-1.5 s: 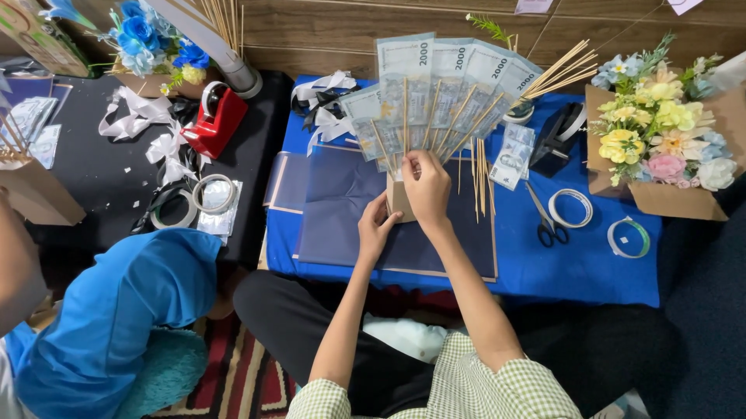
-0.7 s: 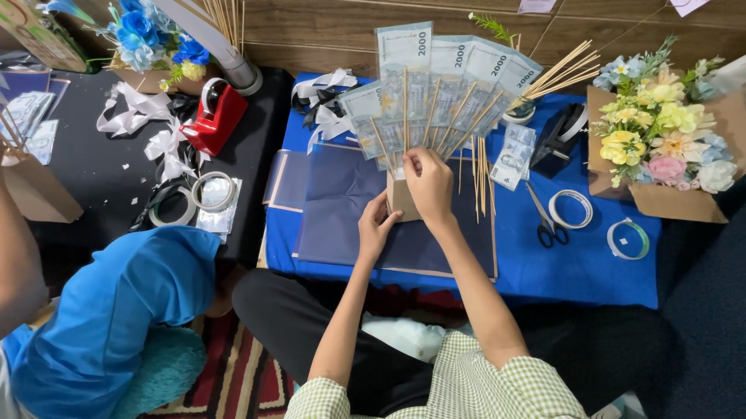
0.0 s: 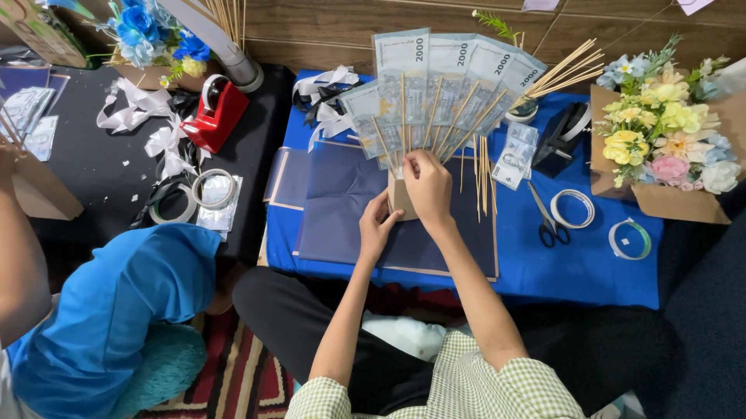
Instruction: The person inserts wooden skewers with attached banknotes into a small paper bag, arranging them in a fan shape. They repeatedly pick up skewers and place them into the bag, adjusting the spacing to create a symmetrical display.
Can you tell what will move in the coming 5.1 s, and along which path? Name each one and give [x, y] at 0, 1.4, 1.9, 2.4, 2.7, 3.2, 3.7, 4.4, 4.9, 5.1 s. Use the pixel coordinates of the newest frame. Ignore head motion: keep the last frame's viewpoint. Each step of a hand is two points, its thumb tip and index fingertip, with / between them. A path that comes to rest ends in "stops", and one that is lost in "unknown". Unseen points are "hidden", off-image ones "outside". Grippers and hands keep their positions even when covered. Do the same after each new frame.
right hand: [405, 160]/[407, 162] [403, 165]/[407, 165] [404, 166]/[407, 166] [404, 165]/[408, 166] [406, 164]/[409, 166] [406, 165]/[409, 167] [406, 165]/[408, 167] [423, 161]/[423, 154] stops

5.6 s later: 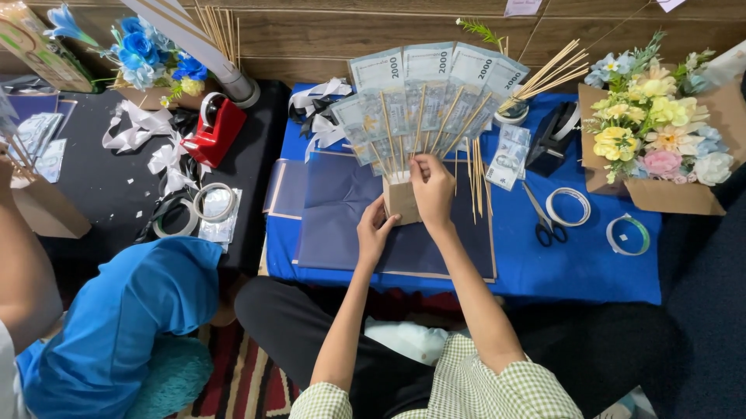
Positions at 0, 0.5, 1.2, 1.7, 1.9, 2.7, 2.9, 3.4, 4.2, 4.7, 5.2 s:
small brown paper bag: [402, 200] [407, 197] [397, 194] [387, 191] [399, 191] [409, 195] stops
banknote on a wooden skewer: [382, 95] [380, 91] [359, 83] [344, 77] [369, 76] [410, 78] stops
banknote on a wooden skewer: [424, 90] [421, 86] [397, 78] [382, 70] [407, 72] [448, 75] stops
banknote on a wooden skewer: hidden hidden [458, 133] [483, 121] [505, 102] [376, 83] [366, 86] [366, 79] [369, 83] stops
left hand: [400, 215]/[384, 193] [400, 213]/[384, 192] [388, 211]/[374, 190] [380, 207]/[365, 187] [389, 208]/[375, 188] [409, 208]/[395, 186] stops
right hand: [414, 161]/[414, 162] [435, 166]/[432, 164] [455, 177]/[462, 178] [463, 188]/[461, 189] [463, 177]/[462, 176] [397, 158]/[399, 160] [394, 159]/[397, 160] [395, 157]/[399, 159] [398, 161]/[402, 166] stops

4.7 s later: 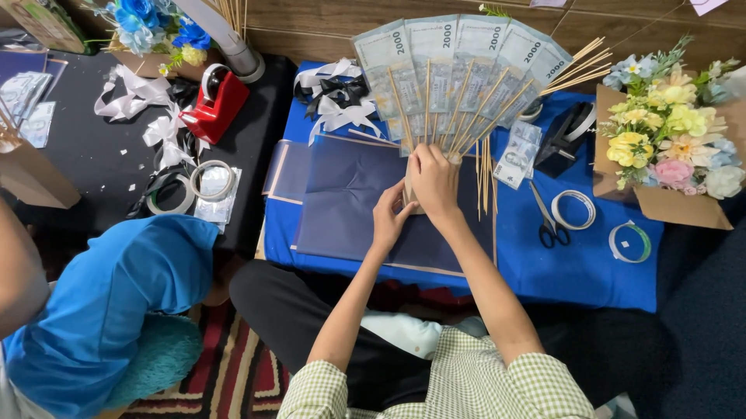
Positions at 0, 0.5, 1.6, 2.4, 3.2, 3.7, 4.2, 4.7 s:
banknote on a wooden skewer: [429, 66] [430, 66] [427, 69] [424, 70] [411, 72] [386, 70] stops
banknote on a wooden skewer: [471, 68] [470, 67] [469, 70] [467, 70] [451, 72] [427, 72] stops
banknote on a wooden skewer: [389, 72] [388, 71] [391, 76] [389, 77] [377, 76] [352, 75] stops
left hand: [418, 202]/[405, 176] [419, 201]/[405, 177] [418, 202]/[405, 177] [419, 202]/[406, 178] [413, 206]/[402, 182] [398, 207]/[387, 182] stops
right hand: [412, 154]/[417, 162] [410, 157]/[416, 156] [413, 158]/[417, 163] [411, 157]/[416, 161] [506, 182]/[506, 178] [492, 201]/[499, 198] [453, 183]/[455, 158] [427, 176]/[434, 147]

